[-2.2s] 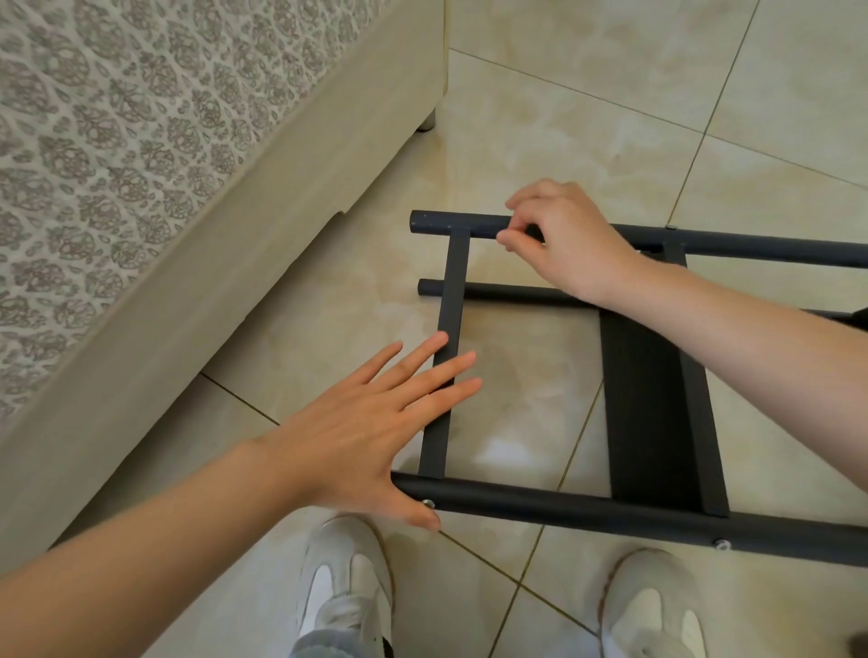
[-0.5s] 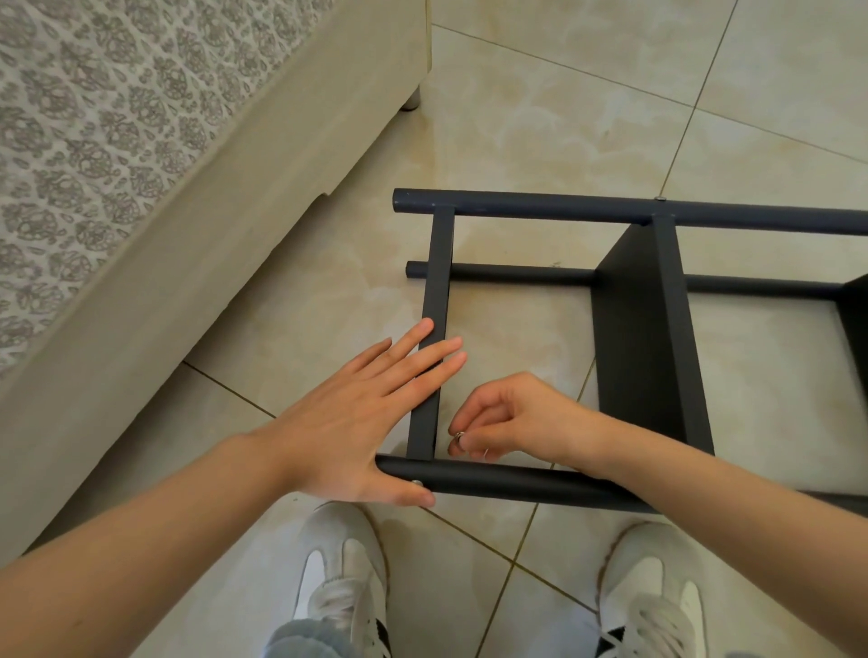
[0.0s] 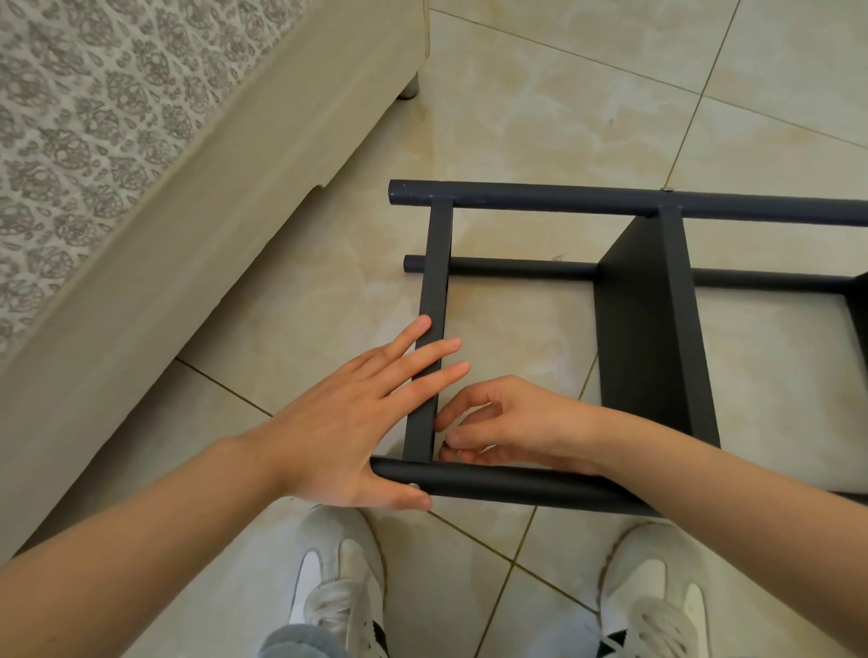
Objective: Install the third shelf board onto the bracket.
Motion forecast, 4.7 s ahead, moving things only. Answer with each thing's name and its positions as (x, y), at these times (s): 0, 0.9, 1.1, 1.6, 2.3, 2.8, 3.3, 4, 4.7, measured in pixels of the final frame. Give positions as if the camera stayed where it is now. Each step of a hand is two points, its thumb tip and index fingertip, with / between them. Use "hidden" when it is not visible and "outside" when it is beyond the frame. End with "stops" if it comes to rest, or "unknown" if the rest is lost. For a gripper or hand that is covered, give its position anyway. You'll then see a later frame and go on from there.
left hand: (441, 498)/(470, 358) (443, 498)/(475, 364) (441, 497)/(479, 369) stops
right hand: (444, 443)/(434, 433) (429, 450)/(415, 450) (429, 449)/(414, 449) (424, 453)/(406, 455) (415, 448)/(402, 445) (416, 454)/(396, 446) (425, 450)/(404, 449) stops

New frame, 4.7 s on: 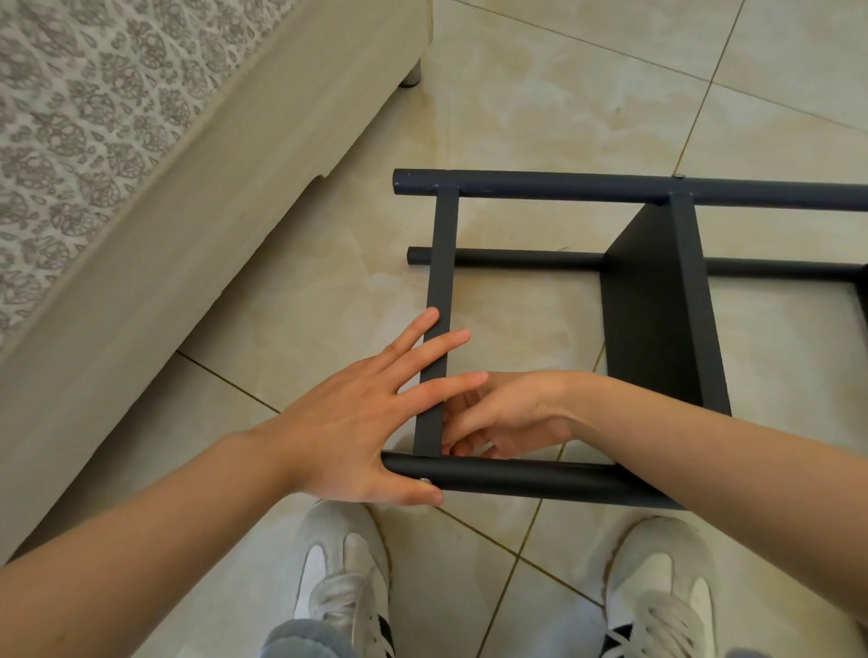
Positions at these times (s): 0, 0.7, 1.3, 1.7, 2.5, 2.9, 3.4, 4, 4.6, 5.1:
left hand: (452, 494)/(490, 368) (450, 495)/(490, 370) (451, 494)/(488, 369) (451, 495)/(491, 368) (454, 498)/(492, 367) (454, 496)/(480, 346) (454, 496)/(480, 348) (454, 496)/(485, 352) stops
right hand: (433, 445)/(411, 442) (432, 446)/(413, 450) (430, 446)/(414, 452) (433, 445)/(412, 446) (436, 436)/(419, 442) (434, 442)/(414, 450) stops

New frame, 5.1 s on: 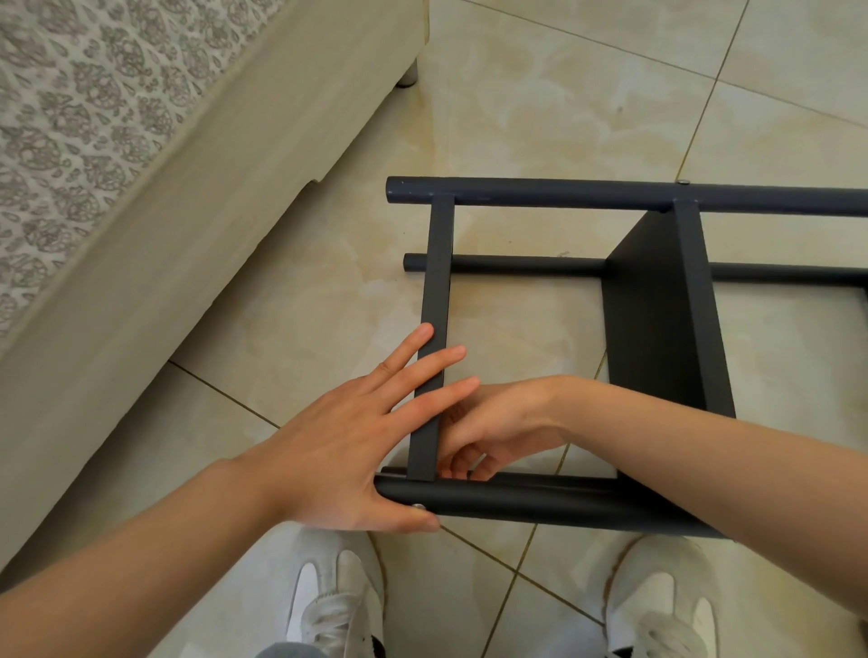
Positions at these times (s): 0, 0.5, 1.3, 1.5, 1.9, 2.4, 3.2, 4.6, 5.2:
black three-tier shelf rack: (665, 339) (665, 339) (665, 339) (665, 339) (670, 348) (685, 368) (744, 356) hidden hidden
left hand: (447, 520)/(479, 371) (447, 519)/(479, 372) (447, 519)/(479, 372) (447, 520)/(479, 372) (445, 528)/(460, 365) (435, 505)/(397, 415) (407, 428)/(405, 360) unknown
right hand: (424, 463)/(409, 473) (422, 458)/(418, 478) (425, 467)/(401, 469) (426, 466)/(407, 472) (446, 464)/(426, 469) (548, 500)/(516, 482) (585, 472)/(550, 439) unknown

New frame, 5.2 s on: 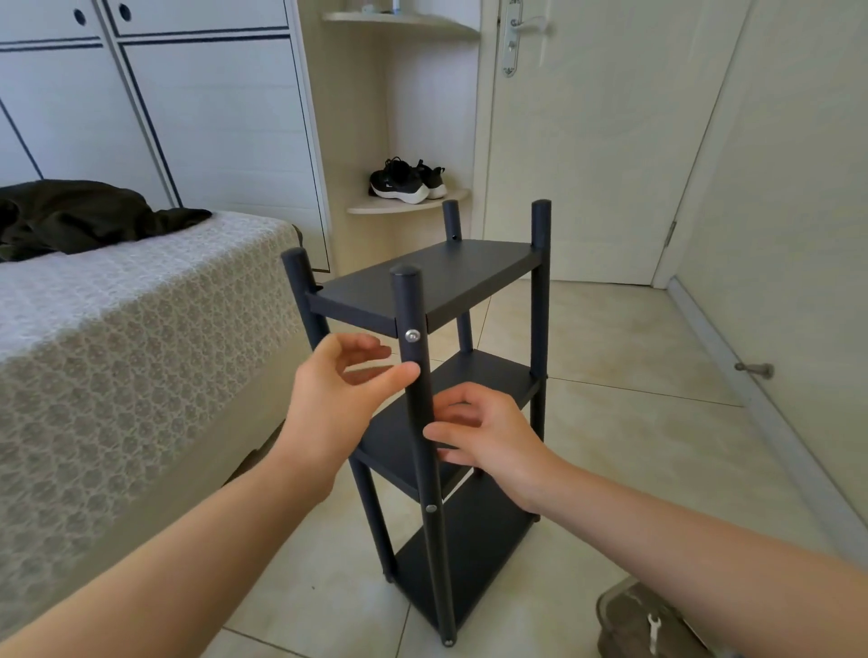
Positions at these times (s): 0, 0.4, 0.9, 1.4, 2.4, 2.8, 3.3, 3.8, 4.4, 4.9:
black three-tier shelf rack: (445, 421) (451, 422) (435, 423) (425, 414) (436, 422) (451, 431) (447, 420) stops
left hand: (416, 366)/(381, 345) (421, 390)/(404, 368) (342, 386)/(341, 360) (322, 368)/(329, 347) (306, 323)/(314, 295) (418, 367)/(378, 325) (530, 356)/(531, 371) (533, 350)/(532, 360) (535, 340)/(539, 352) (549, 358)/(544, 351)
right hand: (420, 428)/(425, 403) (418, 437)/(418, 421) (556, 354)/(582, 341) (545, 346)/(551, 325) (532, 411)/(550, 389) (536, 409)/(551, 394) (537, 403)/(546, 393) stops

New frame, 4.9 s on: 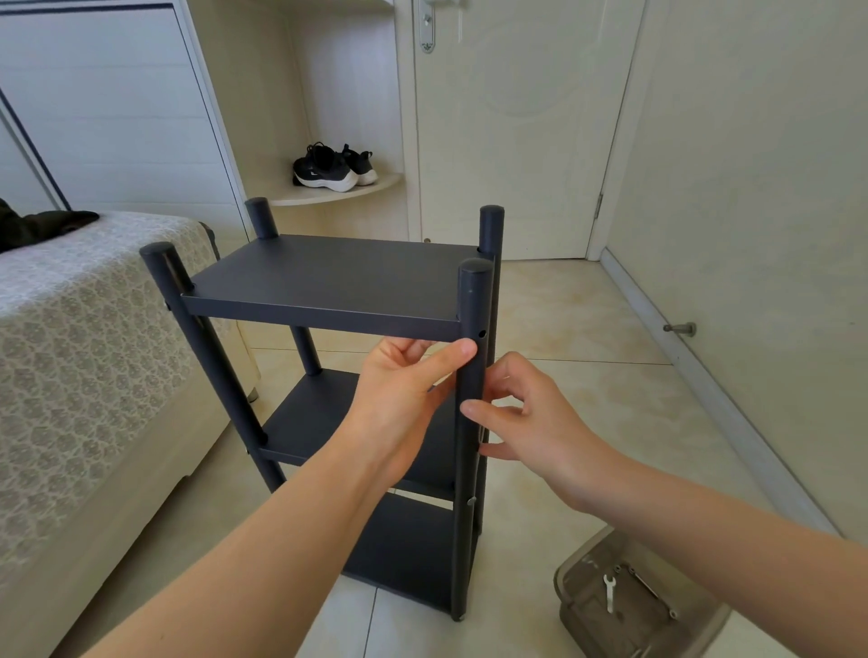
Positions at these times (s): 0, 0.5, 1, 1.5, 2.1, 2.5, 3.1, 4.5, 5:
black three-tier shelf rack: (366, 427) (369, 428) (374, 438) (375, 439) (374, 441) (382, 437) (403, 429) (359, 439) (362, 433)
translucent brown plastic bin: (639, 593) (639, 593) (644, 599) (621, 600) (551, 642) (559, 613) stops
long silver bolt: (650, 590) (650, 590) (637, 589) (627, 588) (556, 606) hidden hidden (478, 516) (508, 355)
right hand: (460, 398)/(475, 389) (514, 438)/(511, 418) (562, 571)/(576, 584) (554, 614)/(565, 618) outside (544, 613)/(545, 624) (543, 604)/(542, 599) (484, 517)/(491, 515) (511, 372)/(516, 366)

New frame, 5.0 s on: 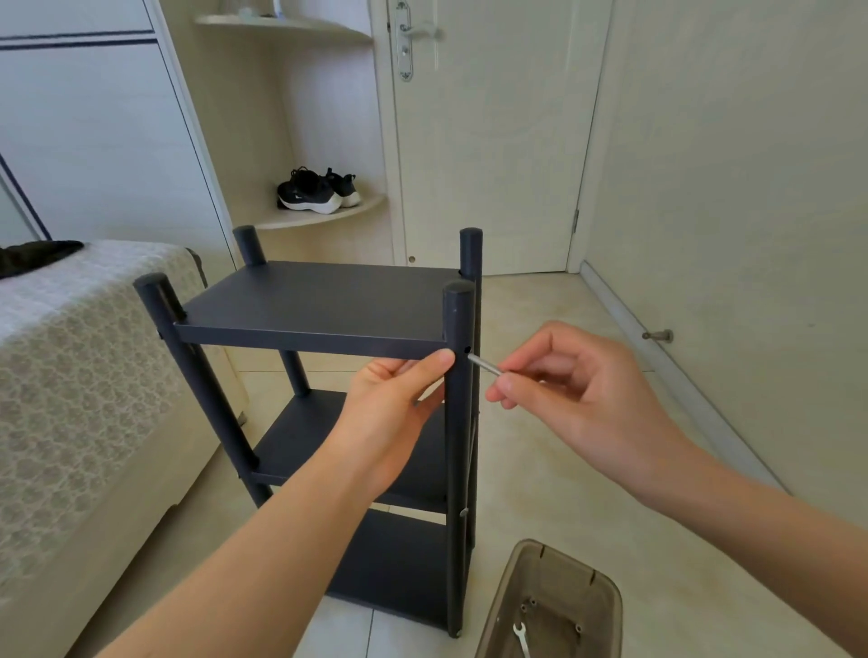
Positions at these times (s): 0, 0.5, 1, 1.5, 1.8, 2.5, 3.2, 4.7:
long silver bolt: (488, 366) (487, 358) (485, 361) (479, 362) (477, 360) (473, 359) stops
right hand: (495, 383)/(499, 377) (495, 374)/(502, 370) (491, 377)/(497, 370) (481, 379)/(490, 374) (475, 375)/(485, 370) (468, 368)/(480, 363) (466, 369)/(475, 365) (459, 360)/(475, 355)

